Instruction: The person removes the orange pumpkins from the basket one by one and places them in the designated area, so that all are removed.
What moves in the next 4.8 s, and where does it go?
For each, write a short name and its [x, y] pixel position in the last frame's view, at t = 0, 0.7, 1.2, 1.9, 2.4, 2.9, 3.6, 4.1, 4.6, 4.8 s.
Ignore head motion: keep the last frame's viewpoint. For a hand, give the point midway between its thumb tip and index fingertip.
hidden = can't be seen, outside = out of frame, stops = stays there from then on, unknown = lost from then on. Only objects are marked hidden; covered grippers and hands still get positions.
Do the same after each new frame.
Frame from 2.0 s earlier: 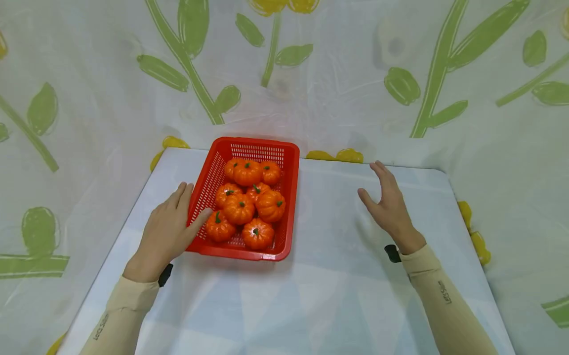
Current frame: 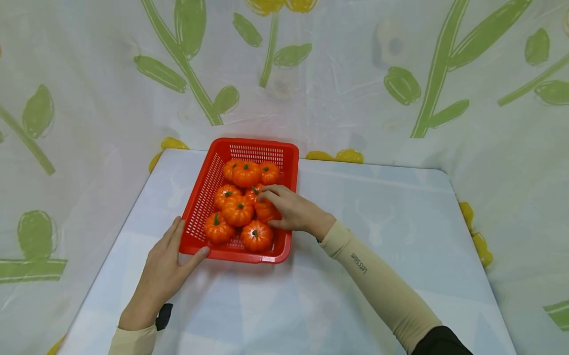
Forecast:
small orange pumpkin: [266, 209] [265, 209] [263, 203] [285, 185] [315, 172] [326, 179] stops
right hand: [262, 215] [256, 215] [256, 206] [277, 183] [309, 170] [320, 176] [320, 179] [319, 178] [303, 162] [284, 163]

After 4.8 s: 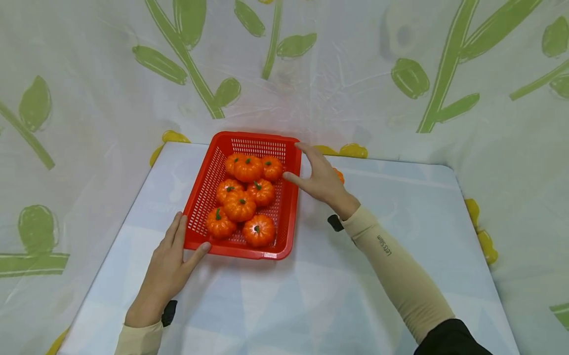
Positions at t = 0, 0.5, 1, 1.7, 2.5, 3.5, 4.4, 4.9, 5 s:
small orange pumpkin: [239, 205] [239, 205] [238, 204] [236, 206] [252, 189] [292, 181] [317, 195] [312, 200] [311, 201]
right hand: [287, 159] [236, 187] [234, 204] [231, 208] [248, 190] [287, 182] [312, 196] [306, 201] [306, 202]

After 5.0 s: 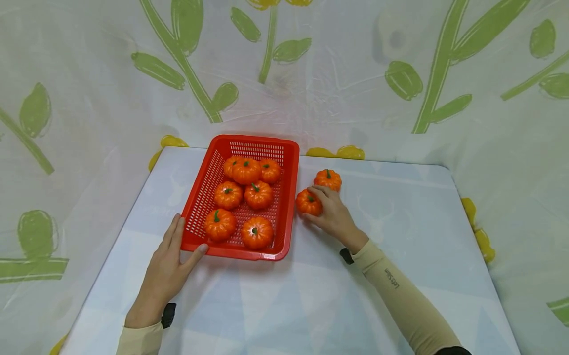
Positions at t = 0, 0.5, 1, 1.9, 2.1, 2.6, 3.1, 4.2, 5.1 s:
right hand: [303, 203] [301, 205] [302, 205] [305, 196] [306, 191] [295, 175] [273, 163] [241, 151] [237, 169]

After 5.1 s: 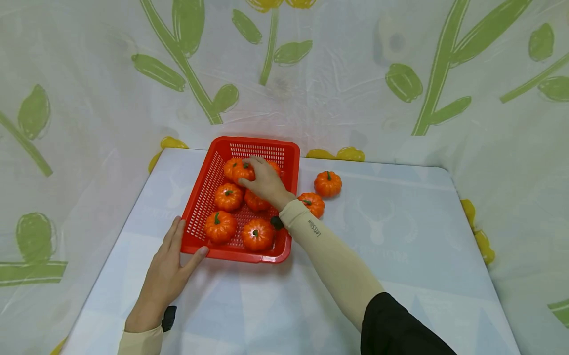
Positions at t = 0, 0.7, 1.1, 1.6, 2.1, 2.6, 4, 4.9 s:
small orange pumpkin: [244, 173] [241, 174] [241, 174] [241, 171] [251, 167] [264, 163] [339, 187] [346, 209]
right hand: [238, 171] [235, 176] [236, 175] [235, 172] [242, 167] [257, 165] [332, 190] [342, 212]

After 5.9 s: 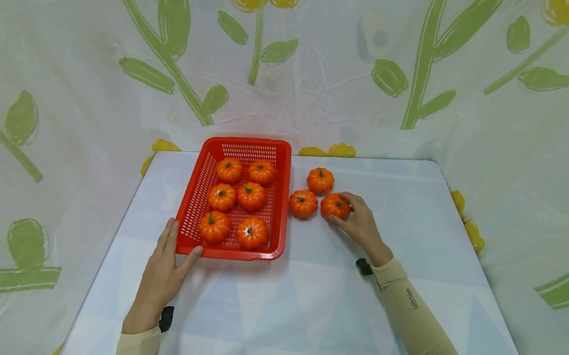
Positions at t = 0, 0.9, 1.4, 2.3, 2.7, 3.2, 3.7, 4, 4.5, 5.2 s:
right hand: [333, 207] [332, 205] [328, 194] [295, 189] [276, 196] [260, 204] [240, 214] [235, 222] [236, 235] [242, 240]

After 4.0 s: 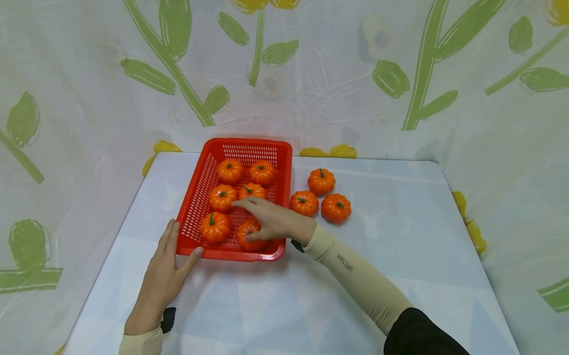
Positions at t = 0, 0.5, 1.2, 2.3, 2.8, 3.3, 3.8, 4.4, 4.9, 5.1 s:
small orange pumpkin: [252, 235] [250, 235] [249, 237] [243, 230] [248, 217] [260, 205] [285, 190] [328, 178] [357, 176] [364, 179]
right hand: [236, 223] [237, 236] [242, 241] [236, 234] [242, 221] [254, 208] [278, 191] [323, 178] [352, 176] [360, 177]

